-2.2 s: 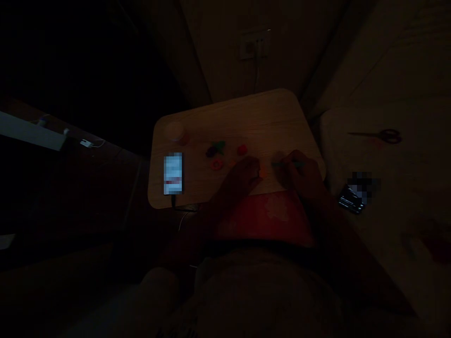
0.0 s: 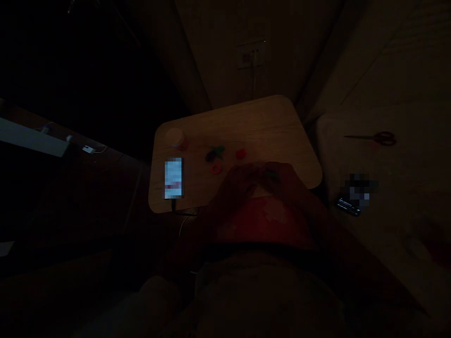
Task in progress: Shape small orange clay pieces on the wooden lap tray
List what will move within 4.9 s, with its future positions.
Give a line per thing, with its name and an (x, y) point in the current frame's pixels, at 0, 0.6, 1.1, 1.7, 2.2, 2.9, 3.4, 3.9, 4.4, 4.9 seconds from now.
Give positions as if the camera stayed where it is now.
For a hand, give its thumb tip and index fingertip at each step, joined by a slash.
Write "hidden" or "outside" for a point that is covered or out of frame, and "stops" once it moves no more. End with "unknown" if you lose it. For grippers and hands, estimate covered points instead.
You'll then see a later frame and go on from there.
teal sculpting tool: (273, 175) (283, 166) (275, 171) (271, 169) (269, 165) (268, 174) (268, 178) (274, 177) (309, 161) (300, 163)
orange clay piece: (261, 174) (262, 176) (262, 176) (259, 177) (260, 176) (252, 175) (252, 176) (256, 177) (260, 174) (260, 174)
left hand: (255, 185)/(262, 175) (255, 184)/(262, 174) (255, 184)/(263, 176) (254, 184)/(261, 176) (249, 181)/(253, 172) (244, 177)/(245, 172) (252, 179)/(252, 177) (260, 181)/(256, 181) (243, 167)/(240, 175) (250, 169)/(249, 174)
right hand: (261, 175)/(259, 178) (278, 166)/(282, 164) (277, 171)/(278, 171) (274, 168)/(274, 171) (271, 166)/(273, 169) (257, 174)/(258, 173) (254, 177)/(253, 179) (258, 175)/(257, 181) (290, 154)/(290, 166) (279, 159)/(278, 165)

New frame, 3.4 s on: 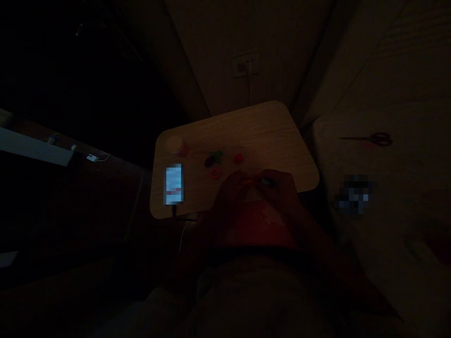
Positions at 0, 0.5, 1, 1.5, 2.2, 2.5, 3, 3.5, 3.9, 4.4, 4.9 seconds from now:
teal sculpting tool: (266, 181) (272, 181) (305, 164) (297, 167) (297, 165) (295, 166) (291, 170) (291, 169) (288, 167) (287, 166) (286, 171)
orange clay piece: (250, 180) (254, 181) (258, 178) (258, 178) (258, 178) (258, 176) (257, 173) (256, 169) stops
left hand: (250, 184)/(250, 181) (258, 185)/(255, 185) (241, 172)/(238, 180) (248, 173)/(247, 178) (252, 177)/(252, 170) (259, 179)/(257, 171) (261, 174)/(259, 170) (260, 170)/(256, 167) stops
right hand: (252, 181)/(252, 183) (256, 179)/(256, 185) (286, 158)/(287, 169) (276, 163)/(276, 169) (277, 162)/(284, 170) (281, 157)/(284, 176) (275, 166)/(273, 173) (269, 167)/(269, 165) (268, 166)/(266, 164) (272, 161)/(276, 174) (265, 167)/(264, 169)

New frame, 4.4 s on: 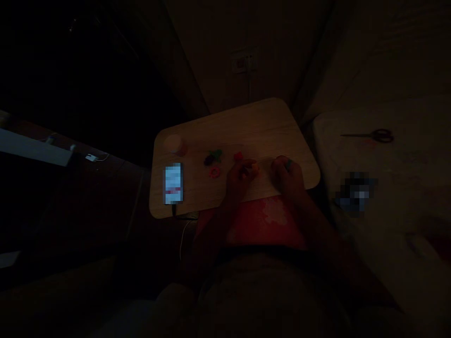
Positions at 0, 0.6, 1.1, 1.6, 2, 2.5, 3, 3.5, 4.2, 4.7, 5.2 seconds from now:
teal sculpting tool: (288, 164) (287, 169) (283, 167) (279, 165) (284, 169) (281, 170) (277, 170) (280, 163) stops
right hand: (272, 160)/(276, 172) (265, 165)/(264, 167) unknown

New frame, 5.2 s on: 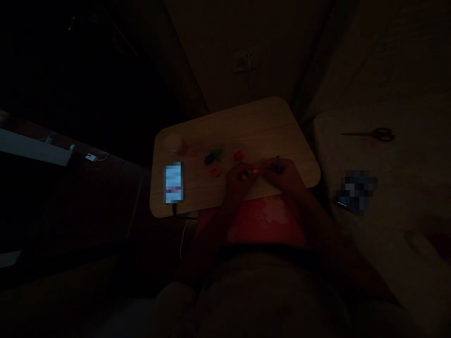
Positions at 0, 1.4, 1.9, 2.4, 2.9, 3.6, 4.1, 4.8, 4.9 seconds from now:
left hand: (260, 172)/(256, 171) (254, 167)/(254, 166) (250, 166)/(243, 166) (261, 176)/(255, 173) (263, 177)/(258, 172) (263, 175)/(258, 177) (263, 176)/(260, 173) (247, 168)/(249, 179) (243, 167)/(247, 181)
right hand: (256, 172)/(261, 173) (259, 172)/(263, 175) (267, 168)/(272, 172) (258, 173)/(260, 174) (260, 175)/(257, 177) (264, 172)/(268, 176) (258, 174)/(261, 180) (275, 157)/(277, 174) (279, 156)/(285, 172)

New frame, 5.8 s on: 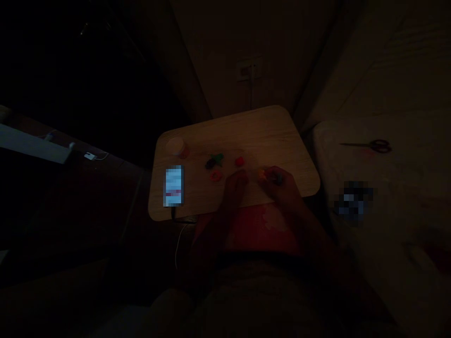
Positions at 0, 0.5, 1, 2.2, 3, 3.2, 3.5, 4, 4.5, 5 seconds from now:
orange clay piece: (262, 175) (263, 172) (260, 175) (258, 174) (258, 177) (258, 176) (259, 177) (259, 178) (262, 184) (262, 181)
small orange clay piece: hidden (236, 184) (234, 185) (235, 183) (235, 185) (235, 185) (235, 187) (238, 189) (240, 192) (240, 192)
left hand: (247, 172)/(244, 186) (255, 174)/(255, 179) (256, 178)/(252, 182) (253, 174)/(250, 175) (257, 178)/(252, 180) (258, 179)/(252, 181) (257, 179)/(253, 180) (258, 180)/(255, 182) stops

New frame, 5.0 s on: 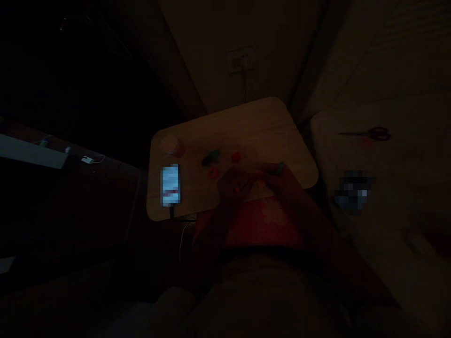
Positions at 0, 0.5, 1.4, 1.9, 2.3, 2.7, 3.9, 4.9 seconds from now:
teal sculpting tool: (278, 170) (280, 169) (278, 171) (281, 166) (279, 166) (280, 164) (273, 157) hidden
orange clay piece: (259, 176) (258, 173) (254, 172) (259, 166) (257, 166) (259, 164) (254, 173) hidden
small orange clay piece: (237, 188) (233, 183) (234, 179) (240, 180) (237, 179) (236, 179) (239, 169) (248, 173)
left hand: (255, 177)/(256, 177) (255, 173)/(251, 175) (254, 169)/(249, 173) (258, 173)/(254, 172) (255, 169)/(250, 174) (254, 169)/(249, 170) (244, 167)/(240, 168) (249, 170)/(253, 171)
right hand: (252, 174)/(257, 180) (252, 173)/(256, 172) (249, 171)/(254, 172) (256, 165)/(259, 165) (255, 168)/(257, 167) (257, 163)/(259, 165) (275, 164)/(268, 156) (254, 176)/(244, 169)

